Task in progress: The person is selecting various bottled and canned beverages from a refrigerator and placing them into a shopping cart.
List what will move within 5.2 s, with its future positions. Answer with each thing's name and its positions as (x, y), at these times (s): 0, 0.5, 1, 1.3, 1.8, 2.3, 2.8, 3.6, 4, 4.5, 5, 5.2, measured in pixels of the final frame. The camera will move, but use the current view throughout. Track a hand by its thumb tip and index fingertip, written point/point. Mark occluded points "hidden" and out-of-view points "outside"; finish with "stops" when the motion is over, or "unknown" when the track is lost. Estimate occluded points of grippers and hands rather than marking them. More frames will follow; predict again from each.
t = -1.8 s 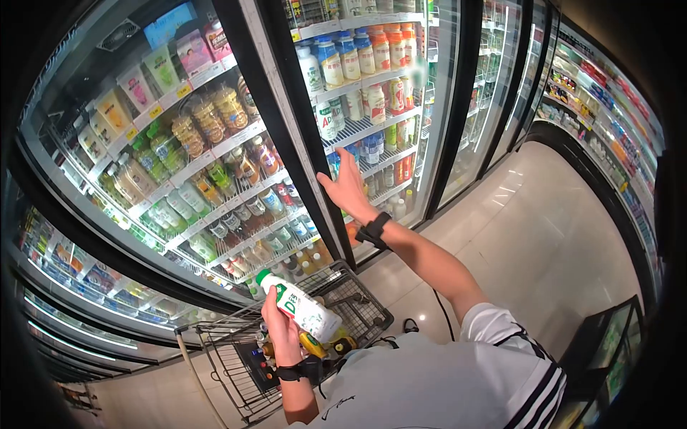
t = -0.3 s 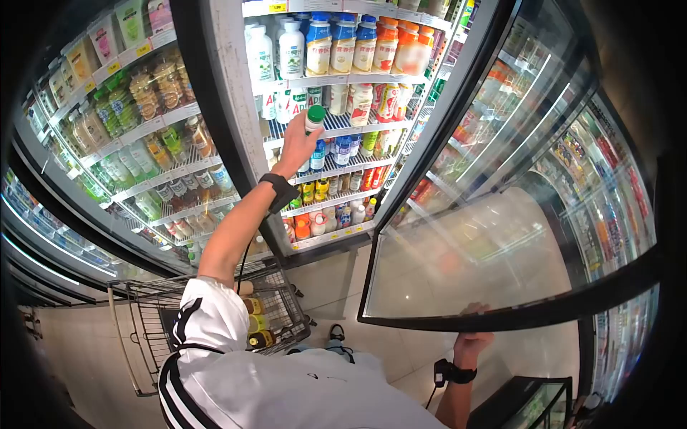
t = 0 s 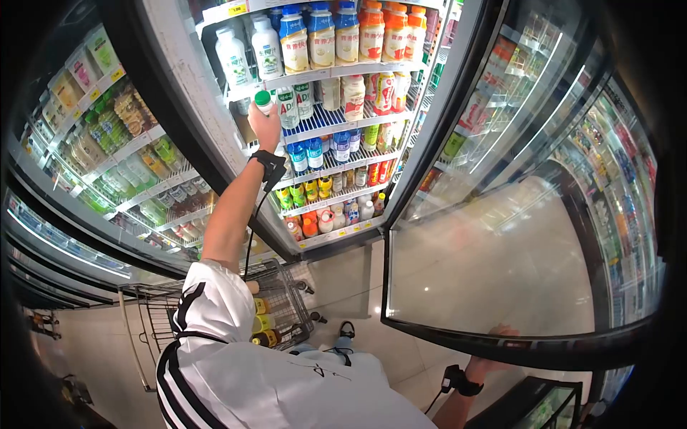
black-framed glass refrigerator door: (515, 214) (511, 209) (508, 209) (511, 210) (490, 207) (355, 181) (320, 177) (327, 156) stops
tall gold beer can: (233, 327) (233, 327) (233, 327) (233, 327) (233, 327) (233, 327) (233, 327) (230, 324) (210, 318) (216, 350) (239, 375) (240, 377)
left hand: (277, 104)/(265, 98) (280, 105)/(264, 93) (270, 97)/(255, 93) (274, 102)/(257, 99) (319, 245)/(319, 237) (233, 337)/(232, 340) (221, 343)/(221, 347) (234, 325)/(224, 323) (210, 317)/(203, 307) (204, 343)/(207, 335) (227, 376)/(223, 359) (253, 387)/(225, 358)
right hand: (515, 340)/(505, 335) (508, 338)/(512, 329) (504, 347)/(510, 330) (505, 344)/(505, 338) (457, 343)/(448, 337) (292, 227)/(287, 218) (242, 167)/(242, 164) (269, 318)/(271, 315) (234, 327)/(238, 311) (222, 375)/(220, 332) (251, 400)/(241, 355) (250, 402)/(240, 355)

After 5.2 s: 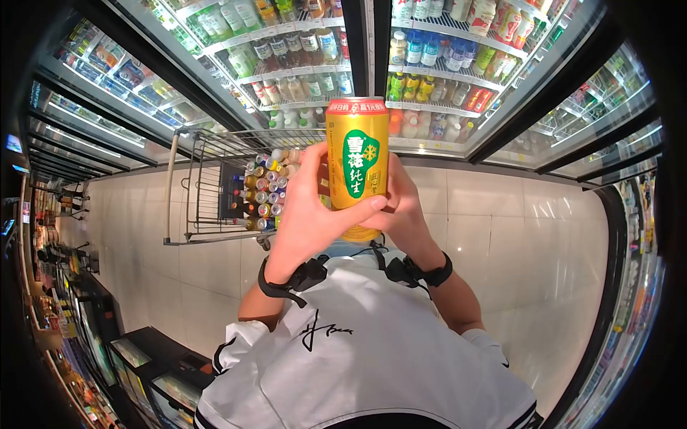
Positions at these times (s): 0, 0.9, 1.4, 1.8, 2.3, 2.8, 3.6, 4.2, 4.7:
tall gold beer can: (357, 168) (362, 161) (353, 158) (357, 158) (357, 155) (368, 155) (380, 153) (399, 158) (393, 159)
left hand: (368, 188)/(340, 146) (352, 161)/(341, 147) (370, 140)/(347, 119) (342, 115)/(342, 130) (361, 120)/(340, 115) (366, 138)/(352, 112) (349, 130)/(349, 115) (372, 133)/(370, 119) (370, 128)/(370, 124)
right hand: (353, 210)/(359, 151) (365, 201)/(360, 142) (348, 208)/(359, 138) (356, 204)/(359, 138) (354, 199)/(361, 136) (369, 197)/(368, 139) (383, 189)/(378, 137) (399, 189)/(393, 142) (389, 187)/(385, 144)

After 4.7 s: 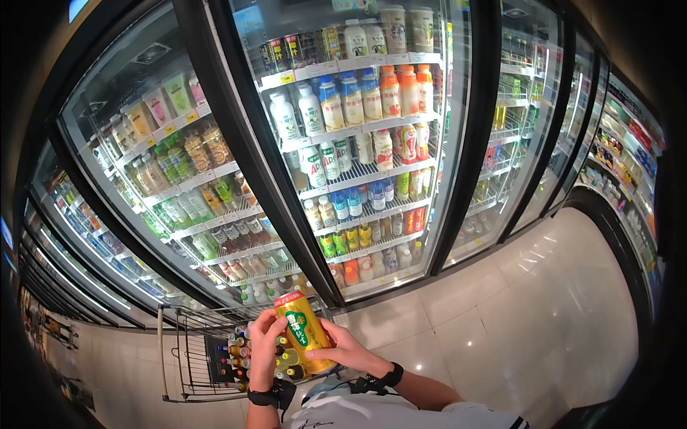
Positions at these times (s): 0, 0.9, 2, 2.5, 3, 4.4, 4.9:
tall gold beer can: (305, 334) (255, 336) (206, 342) (223, 340) (229, 336) (236, 335) (290, 324)
left hand: (284, 316)/(287, 311) (237, 316)/(242, 313) (191, 321)/(201, 323) (219, 334)/(224, 318) (218, 339)/(227, 315) (220, 327)/(231, 311) (278, 320)/(285, 295)
right hand: (308, 353)/(303, 322) (254, 355)/(255, 325) (202, 357)/(213, 335) (219, 356)/(234, 332) (223, 352)/(238, 328) (233, 352)/(248, 328) (285, 344)/(310, 312)

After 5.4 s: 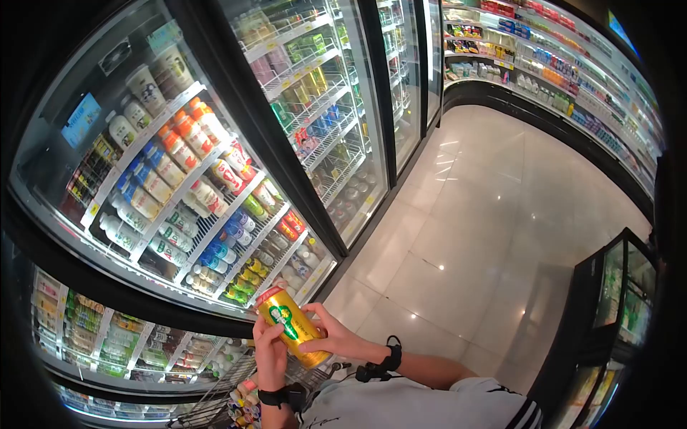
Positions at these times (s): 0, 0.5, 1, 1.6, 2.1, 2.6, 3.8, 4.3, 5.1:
tall gold beer can: (293, 327) (308, 288) (305, 254) (305, 233) (283, 255) (281, 251) (340, 211) (340, 288) (296, 361)
black-framed glass refrigerator door: (317, 113) (317, 113) (317, 113) (317, 113) (317, 113) (321, 100) (384, 118) (337, 122) (331, 126)
left hand: (280, 323)/(273, 298) (307, 256)/(295, 237) (255, 227)/(251, 213) (257, 182)/(269, 172) (271, 177)/(259, 180) (246, 194)/(242, 195) (326, 192)/(299, 177) (342, 269)/(312, 273) (267, 369)/(251, 377)
right hand: (300, 346)/(298, 312) (325, 298)/(319, 251) (268, 260)/(270, 210) (290, 213)/(287, 170) (306, 172)/(295, 161) (276, 137)/(275, 127) (384, 144)/(379, 138) (299, 142)/(298, 136) (288, 144)/(295, 135)

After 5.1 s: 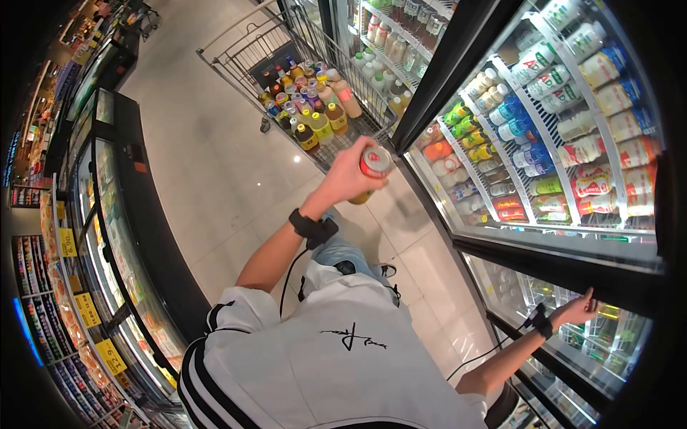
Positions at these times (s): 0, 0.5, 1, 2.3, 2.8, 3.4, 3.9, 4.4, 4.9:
tall gold beer can: (370, 172) (351, 150) hidden (352, 216) stops
wire shopping cart with drinks: (306, 99) (306, 99) (306, 99) (302, 98) (322, 106) (316, 113) (313, 129) (324, 143) (325, 153)
left hand: (387, 177)/(377, 145) (349, 135)/(345, 126) (349, 153)/(344, 147) (294, 140)/(291, 137) (301, 146)/(294, 145) (304, 157)/(296, 154) (312, 184)/(304, 177) (253, 134)/(248, 131) (242, 131)/(235, 134)
right hand: (591, 286)/(592, 294) (381, 286)/(390, 286) (350, 273)/(359, 275) (351, 257)/(351, 258) (327, 286)/(324, 287) (351, 313)/(349, 312) (350, 322)/(347, 321) (364, 240)/(375, 246) (360, 246)/(375, 258)

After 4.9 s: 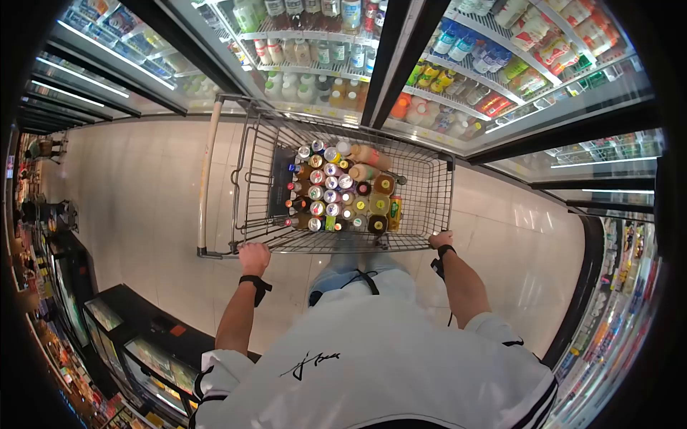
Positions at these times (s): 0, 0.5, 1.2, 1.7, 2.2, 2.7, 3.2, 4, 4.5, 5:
wire shopping cart with drinks: (338, 188) (345, 185) (345, 193) (344, 204) (346, 200) (336, 199) (314, 193) (267, 177) (247, 167) (221, 156)
left hand: (262, 238)/(257, 244) (268, 238)/(262, 242) (295, 262)/(267, 254) (300, 273)/(275, 268) (299, 273)/(274, 270) (287, 270)/(263, 265) (261, 260)/(240, 255) (218, 237)/(203, 234) (198, 224)/(185, 220) (173, 210)/(164, 207)
right hand: (432, 233)/(448, 231) (437, 233)/(451, 231) (437, 233)/(455, 226) (441, 236)/(461, 225) (436, 233)/(453, 223) (427, 239)/(447, 230) (411, 242)/(432, 236) (369, 230)/(390, 223) (346, 212)/(368, 209) (312, 199)/(330, 197)

